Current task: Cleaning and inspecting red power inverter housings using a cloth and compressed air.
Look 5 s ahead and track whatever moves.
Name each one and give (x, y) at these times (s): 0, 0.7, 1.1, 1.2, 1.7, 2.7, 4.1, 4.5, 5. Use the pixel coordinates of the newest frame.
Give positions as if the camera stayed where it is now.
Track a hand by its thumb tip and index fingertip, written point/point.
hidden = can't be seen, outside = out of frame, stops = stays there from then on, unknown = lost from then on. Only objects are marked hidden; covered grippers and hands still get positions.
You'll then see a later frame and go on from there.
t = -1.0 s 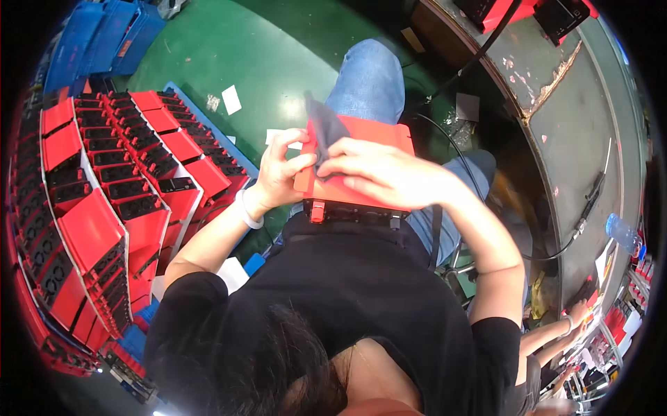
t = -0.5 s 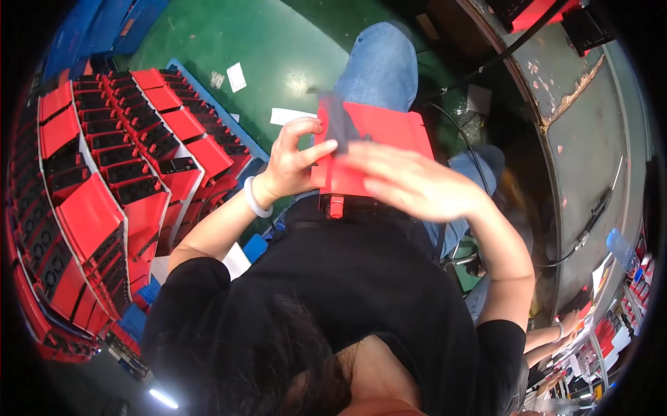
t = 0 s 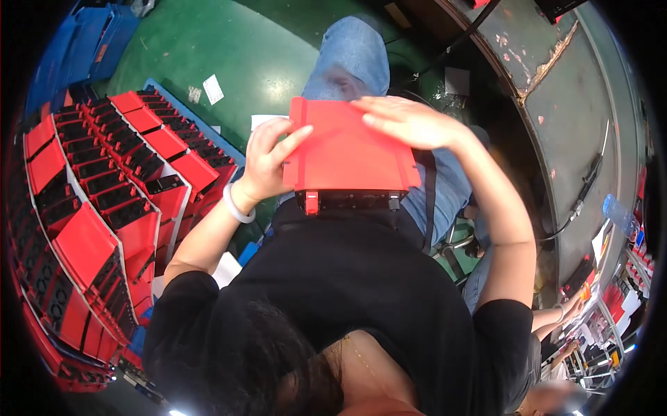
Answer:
red power inverter: (350, 151) (378, 104) (382, 92) (388, 96) (383, 119) (378, 143) (376, 139) (378, 135) (370, 109)
gray cleaning cloth: (347, 86) (435, 136) (451, 113) (458, 118) (485, 140) (358, 70) (380, 102) (416, 111) (468, 151)
left hand: (310, 165)/(306, 127) (368, 121)/(360, 62) (338, 84)/(323, 5) (302, 86)/(292, 15) (354, 143)/(351, 76) (371, 151)/(359, 84) (355, 156)/(351, 92) (351, 160)/(350, 95) (338, 118)/(337, 63)
right hand: (364, 130)/(356, 107) (402, 155)/(433, 91) (401, 121)/(426, 80) (414, 126)/(435, 86) (526, 131)/(494, 107) (374, 81)/(374, 72) (386, 110)/(378, 100) (427, 138)/(415, 126) (494, 155)/(493, 144)

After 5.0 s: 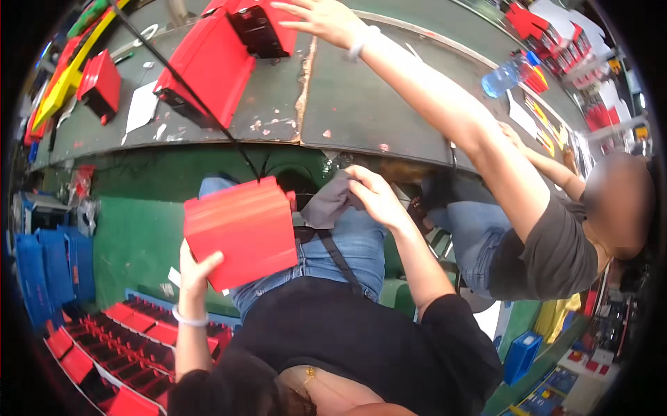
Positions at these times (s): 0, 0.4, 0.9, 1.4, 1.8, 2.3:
red power inverter: (242, 233) (278, 169) (320, 155) (422, 116) (503, 106) (492, 133)
gray cleaning cloth: (328, 203) (332, 226) hidden hidden hidden hidden
black air blow gun with hose: (442, 102) (442, 102) (442, 102) (442, 102) (442, 102) (382, 66)
left hand: (222, 253)/(209, 218) (230, 182)/(245, 170) (299, 201)/(273, 172) (375, 245)/(379, 208) (452, 189)/(448, 181) (398, 149)/(406, 155)
right hand: (349, 186)/(343, 180) (336, 226)/(326, 203) (343, 180)/(340, 161) (439, 145)/(478, 97) (512, 113)/(541, 81) (502, 117)/(493, 89)

